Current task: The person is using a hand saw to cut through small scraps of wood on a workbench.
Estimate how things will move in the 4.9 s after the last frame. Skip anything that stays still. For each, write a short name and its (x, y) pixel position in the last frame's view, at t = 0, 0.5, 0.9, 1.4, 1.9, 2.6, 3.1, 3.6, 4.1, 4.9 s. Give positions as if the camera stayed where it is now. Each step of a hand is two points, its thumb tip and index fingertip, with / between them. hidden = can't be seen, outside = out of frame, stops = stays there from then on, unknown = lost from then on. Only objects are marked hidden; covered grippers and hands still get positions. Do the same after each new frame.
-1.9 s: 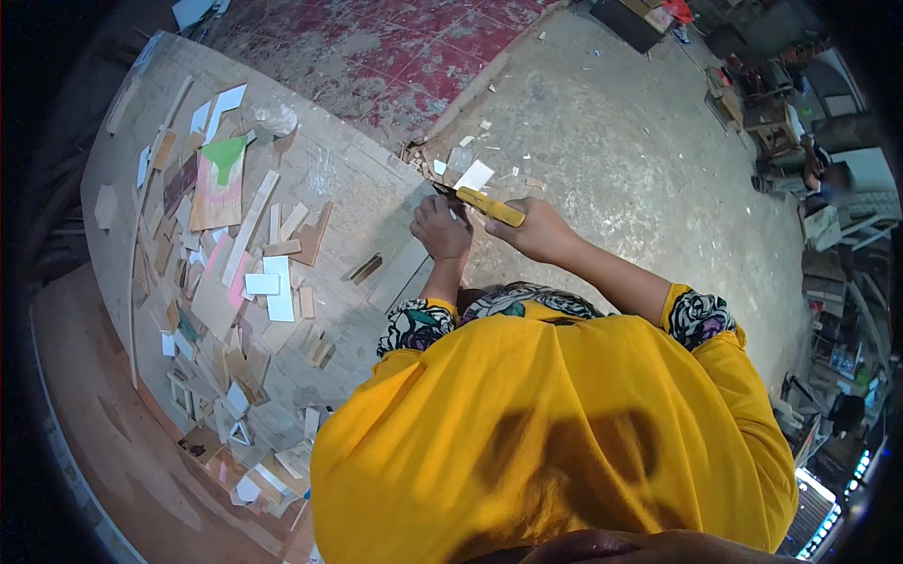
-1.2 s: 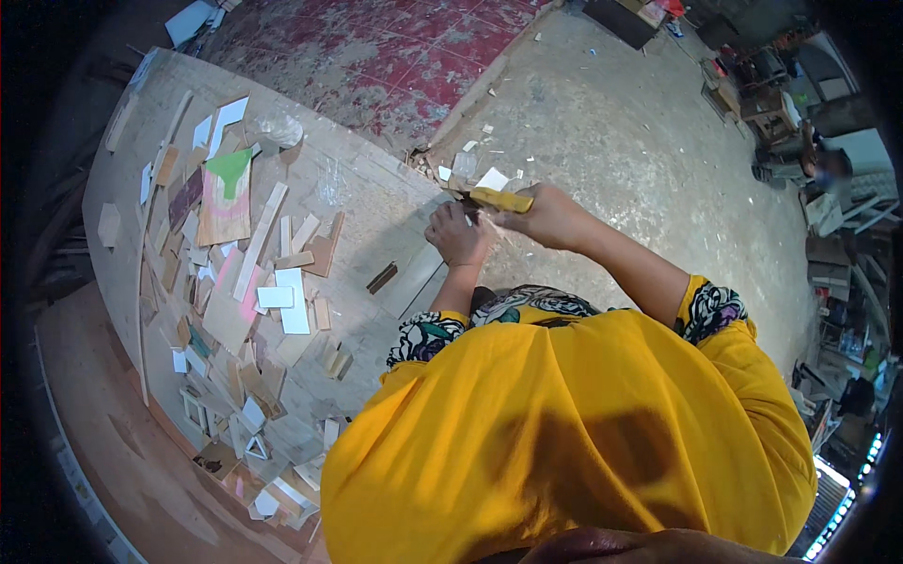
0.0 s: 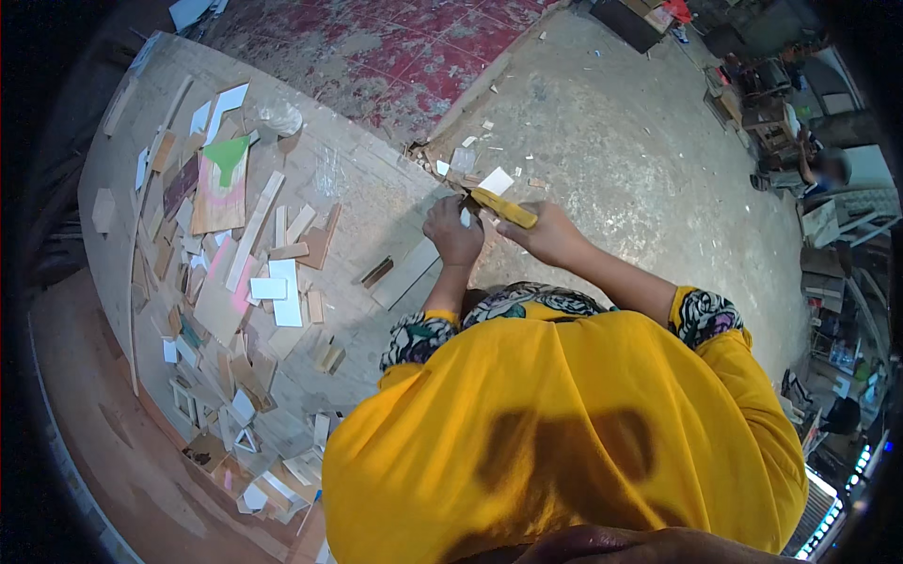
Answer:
hand saw with yellow handle: (483, 197) (485, 214) (478, 202) (549, 232) (481, 156) (336, 213) (342, 202) stops
small white wood piece: (495, 183) (497, 196) (498, 195) (474, 144) (369, 193) (374, 335) (375, 374) (316, 399) (333, 414) (361, 376)
long white-faced wood strip: (406, 272) (406, 272) (406, 272) (406, 272) (406, 272) (406, 272) (412, 298) (385, 310) (264, 256) (239, 377)
left hand: (468, 211)/(456, 196) (509, 201)/(503, 196) (513, 201)/(506, 198) (479, 142)/(479, 148) (352, 166)/(387, 158) (339, 324)/(359, 279) (343, 353)/(365, 323) (295, 358)/(316, 337) (314, 387)/(328, 364) (364, 344)/(353, 327)
right hand: (497, 229)/(511, 228) (513, 266)/(527, 263) (500, 255)/(514, 254) (585, 287)/(593, 285) (535, 236)/(545, 224) (415, 228)/(399, 218) (459, 253)/(431, 242) (453, 284)/(432, 268) (311, 247)/(307, 225) (345, 414)/(344, 417)

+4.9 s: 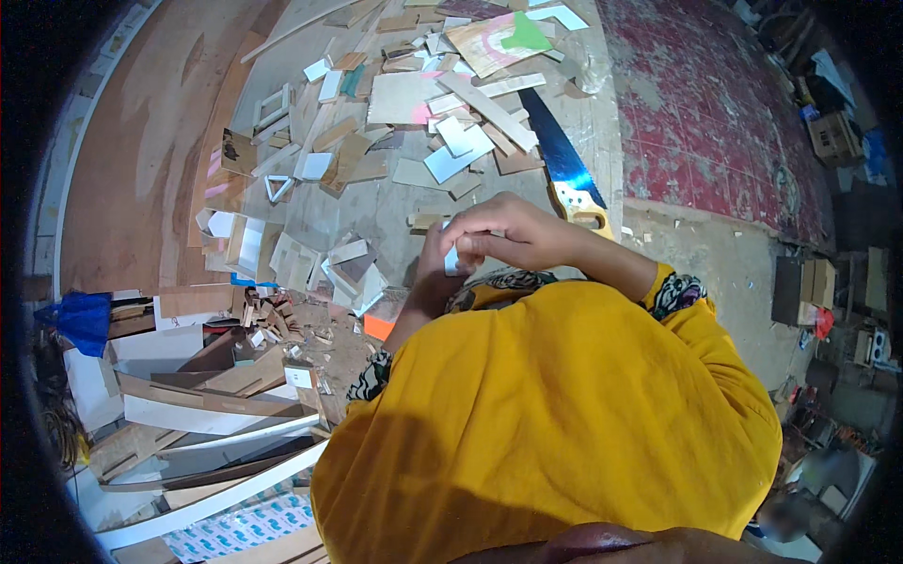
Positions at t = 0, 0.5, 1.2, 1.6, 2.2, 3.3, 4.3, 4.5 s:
small white wood piece: (451, 257) (450, 192) (407, 175) stops
long white-faced wood strip: (488, 110) (488, 110) (478, 113) (488, 122) (457, 134) (431, 143) (406, 124) (403, 126)
maroon rectangular board: (473, 8) (473, 8) (473, 8) (473, 8) (473, 8) (470, 8) (442, 46) (434, 63)
left hand: (469, 245)/(471, 228) (433, 167)/(461, 177) (409, 180)/(395, 164) (469, 164)/(450, 127) (495, 152)/(482, 145) (424, 135)/(447, 144) (419, 130)/(425, 132) (420, 133)/(422, 137)
right hand: (465, 245)/(451, 248) (579, 186)/(545, 171) (517, 151)/(523, 135) (514, 164)/(523, 147) (496, 188)/(495, 158) (464, 57)/(468, 36) (469, 66)/(474, 41) (467, 68)/(465, 51)

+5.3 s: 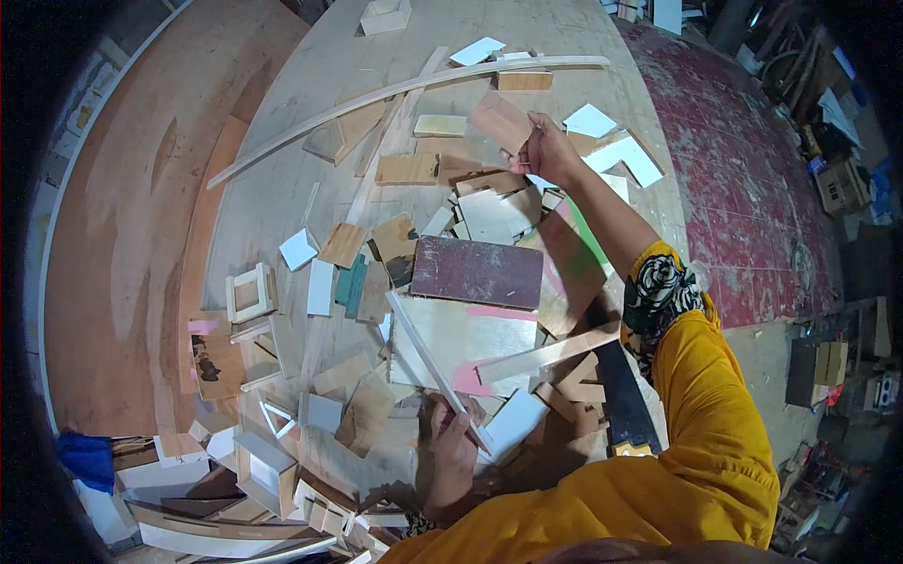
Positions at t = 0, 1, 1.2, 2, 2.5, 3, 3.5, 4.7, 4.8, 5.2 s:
long white-faced wood strip: (433, 367) (462, 462) (471, 482) (517, 512) (509, 506) (509, 502) (508, 503) (528, 497) (530, 500) (525, 511)
brown plywood block: (502, 124) (557, 480) (563, 503) (591, 521) (588, 528) (587, 531) (590, 536) (587, 528) (587, 530) (592, 542)
left hand: (462, 412)/(464, 410) (503, 496)/(500, 458) (533, 514)/(517, 480) (541, 545)/(533, 500) (548, 542)/(536, 496) (536, 538)/(539, 503) (538, 545)/(537, 503) (535, 533)/(545, 502) (540, 535)/(549, 503) (547, 550)/(550, 510)
right hand: (529, 114)/(504, 131) (560, 492)/(583, 449) (563, 516)/(592, 468) (608, 520)/(599, 503) (600, 527)/(600, 508) (596, 535)/(600, 512) (600, 543)/(606, 518) (599, 532)/(599, 514) (599, 531)/(599, 514) (603, 549)/(605, 525)

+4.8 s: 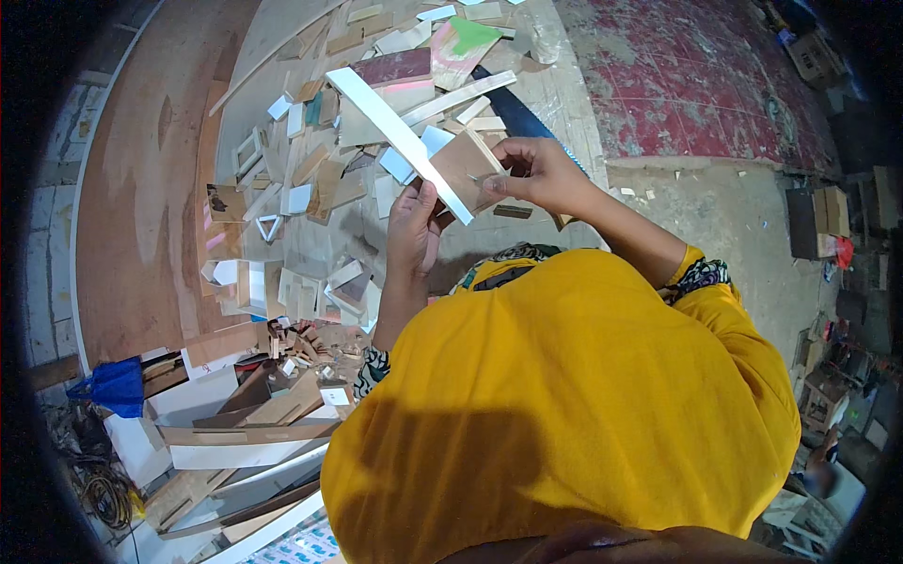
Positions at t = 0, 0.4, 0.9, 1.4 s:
long white-faced wood strip: (404, 140) (393, 136) (373, 125) (370, 135)
left hand: (424, 180)/(439, 170) (428, 186)/(437, 169) (434, 191)/(442, 169) (467, 173)/(435, 150)

